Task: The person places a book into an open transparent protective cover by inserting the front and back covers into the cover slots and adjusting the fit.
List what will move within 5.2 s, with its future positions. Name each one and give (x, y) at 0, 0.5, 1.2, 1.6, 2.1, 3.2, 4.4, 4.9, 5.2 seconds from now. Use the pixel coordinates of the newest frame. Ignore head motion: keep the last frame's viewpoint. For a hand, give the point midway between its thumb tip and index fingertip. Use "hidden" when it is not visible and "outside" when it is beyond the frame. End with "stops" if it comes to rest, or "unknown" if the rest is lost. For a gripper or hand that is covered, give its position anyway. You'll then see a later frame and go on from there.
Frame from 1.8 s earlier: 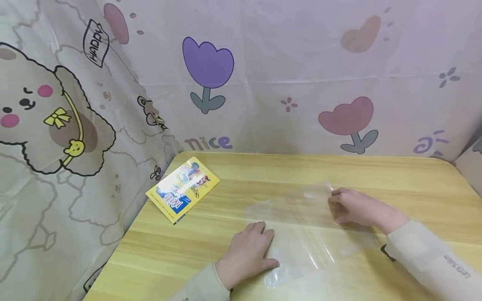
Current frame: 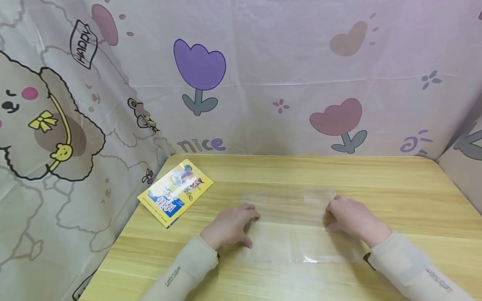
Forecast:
transparent plastic book cover: (294, 224) (289, 218) (287, 216) stops
left hand: (252, 233) (250, 224) (248, 221) (248, 221) (249, 221) (250, 222) (212, 211) (191, 218) (183, 220)
right hand: (326, 227) (324, 224) (321, 221) (321, 221) (321, 218) (317, 213) (267, 193) (238, 194) (224, 193)

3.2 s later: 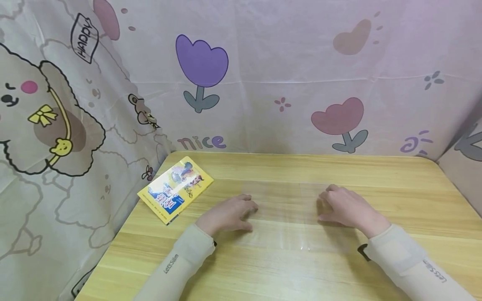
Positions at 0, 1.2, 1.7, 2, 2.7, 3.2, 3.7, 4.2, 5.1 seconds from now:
left hand: (251, 221) (212, 208) (191, 215) (183, 218) (177, 222) (175, 221) (173, 222) (171, 223) (158, 223)
right hand: (317, 211) (268, 191) (239, 192) (225, 191) (208, 189) (202, 194) (193, 194) (194, 199) (193, 213)

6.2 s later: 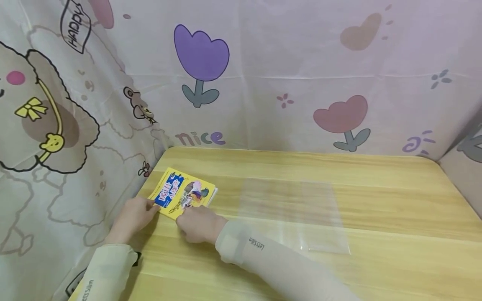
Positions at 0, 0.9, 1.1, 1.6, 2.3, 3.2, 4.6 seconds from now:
yellow paperback book: (182, 195) (179, 198) (179, 199) (178, 198) (177, 195) (176, 185) (190, 180)
left hand: (149, 214) (144, 212) (144, 212) (143, 207) (139, 192) (136, 181) (147, 175)
right hand: (178, 235) (199, 203) (198, 205) (199, 204) (199, 204) (201, 185) (218, 188)

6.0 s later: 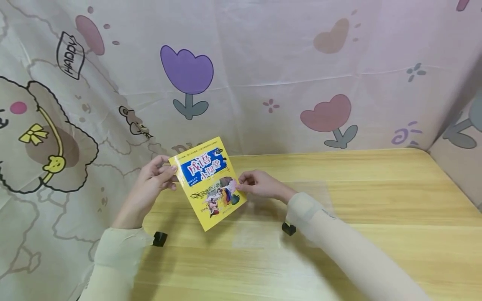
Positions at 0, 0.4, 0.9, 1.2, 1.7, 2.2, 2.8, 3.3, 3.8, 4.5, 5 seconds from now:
yellow paperback book: (209, 181) (221, 179) (238, 180) (248, 182) (266, 185) (290, 187) (312, 196) (313, 205) (313, 210) stops
left hand: (169, 166) (182, 162) (200, 161) (211, 162) (230, 160) (254, 160) (277, 170) (280, 179) (279, 186) stops
right hand: (232, 189) (246, 190) (262, 193) (270, 196) (288, 200) (314, 204) (336, 214) (337, 224) (334, 227) stops

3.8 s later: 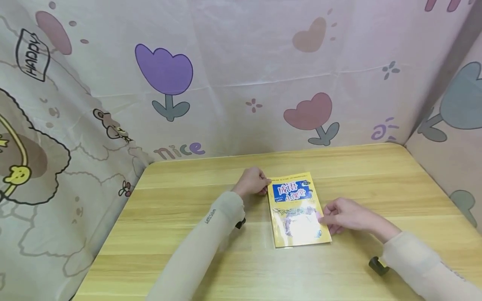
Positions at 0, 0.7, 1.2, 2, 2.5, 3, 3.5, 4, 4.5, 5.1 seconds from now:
left hand: (265, 186) (265, 187) (266, 187) (267, 188) (265, 182) (245, 195) (244, 211) (242, 215) (240, 214) (243, 211)
right hand: (319, 225) (318, 226) (320, 226) (320, 226) (318, 216) (313, 205) (311, 205) (311, 205) (310, 203) (305, 191)

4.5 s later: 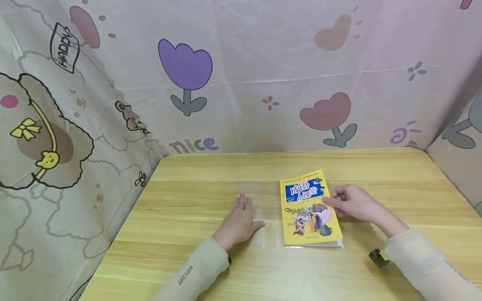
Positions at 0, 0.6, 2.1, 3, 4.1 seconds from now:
transparent plastic book cover: (280, 213) (280, 213) (274, 212) (266, 211) (259, 210)
yellow paperback book: (310, 209) (309, 208) (301, 210) (298, 210) (295, 210)
right hand: (324, 204) (319, 191) (274, 191) (268, 202) (261, 200)

